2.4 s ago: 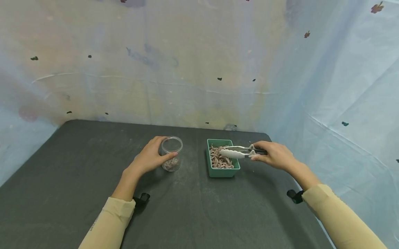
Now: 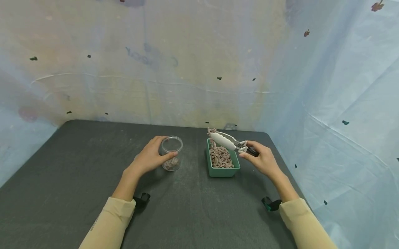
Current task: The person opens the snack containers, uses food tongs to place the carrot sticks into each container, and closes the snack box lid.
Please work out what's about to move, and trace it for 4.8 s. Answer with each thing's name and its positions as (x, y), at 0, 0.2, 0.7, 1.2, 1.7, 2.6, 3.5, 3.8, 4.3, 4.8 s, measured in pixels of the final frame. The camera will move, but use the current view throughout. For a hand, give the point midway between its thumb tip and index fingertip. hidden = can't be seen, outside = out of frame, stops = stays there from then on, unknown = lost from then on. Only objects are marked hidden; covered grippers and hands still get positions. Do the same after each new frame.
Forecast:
white-tipped food tongs: (236, 145) (231, 144) (222, 142) (210, 140) (199, 141) (194, 141) (194, 141) (195, 141) (200, 139) (217, 138)
bunch of pale food strips: (212, 133) (208, 133) (198, 133) (185, 132) (172, 132) (167, 135) (166, 140) hidden hidden hidden
single pale food strip: hidden hidden (199, 154) (203, 165) stops
right hand: (239, 150) (236, 149) (226, 147) (215, 144) (204, 144) (198, 143) (199, 144) (199, 143) (204, 141) (222, 141)

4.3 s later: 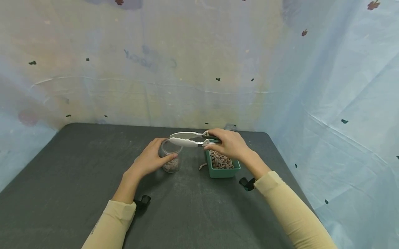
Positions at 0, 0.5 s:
white-tipped food tongs: (199, 140) (217, 138)
right hand: (203, 142) (221, 141)

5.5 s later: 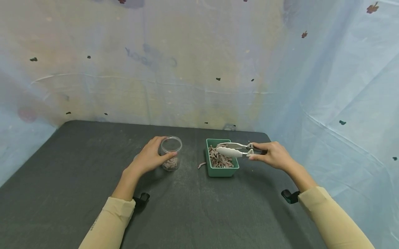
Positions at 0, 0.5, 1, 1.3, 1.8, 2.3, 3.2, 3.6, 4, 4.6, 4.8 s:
white-tipped food tongs: (243, 150) (244, 147) (243, 143) (239, 141) (232, 137) (223, 133) (204, 132) (198, 134) (196, 136) stops
bunch of pale food strips: (219, 149) (220, 143) (218, 139) (214, 138) (207, 134) (197, 132) (178, 133) (174, 135) (173, 138) stops
right hand: (249, 151) (251, 149) (250, 146) (246, 144) (240, 139) (230, 135) (210, 134) (204, 135) (200, 137) stops

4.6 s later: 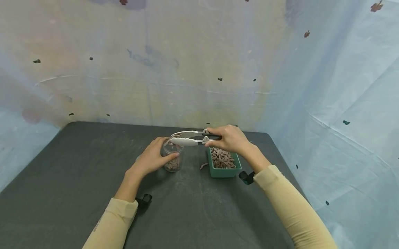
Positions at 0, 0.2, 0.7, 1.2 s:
bunch of pale food strips: (175, 141) (175, 142) (173, 150) hidden

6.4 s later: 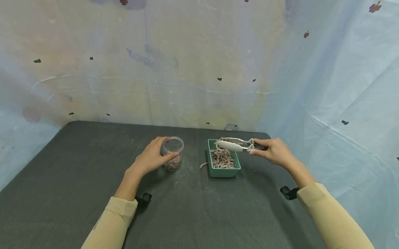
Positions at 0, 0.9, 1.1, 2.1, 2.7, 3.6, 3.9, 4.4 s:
white-tipped food tongs: (243, 145) (241, 139) (237, 137) (207, 131) (196, 138) (197, 140) (205, 136) (229, 141)
bunch of pale food strips: (220, 144) (216, 138) (212, 136) (181, 132) (172, 141) (172, 146) hidden hidden
right hand: (250, 147) (248, 141) (245, 139) (214, 132) (200, 137) (202, 140) (211, 139) (234, 144)

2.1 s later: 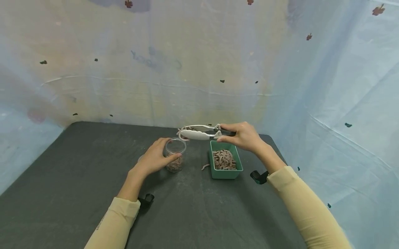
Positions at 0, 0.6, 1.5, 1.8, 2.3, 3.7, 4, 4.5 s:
white-tipped food tongs: (210, 132) (198, 139) (199, 141) (208, 137) (231, 142) (249, 156) (246, 155) (245, 153)
bunch of pale food strips: (184, 133) (175, 142) (174, 147) hidden hidden hidden hidden hidden
right hand: (216, 133) (203, 138) (204, 141) (214, 140) (237, 145) (253, 155) (249, 155) (248, 150)

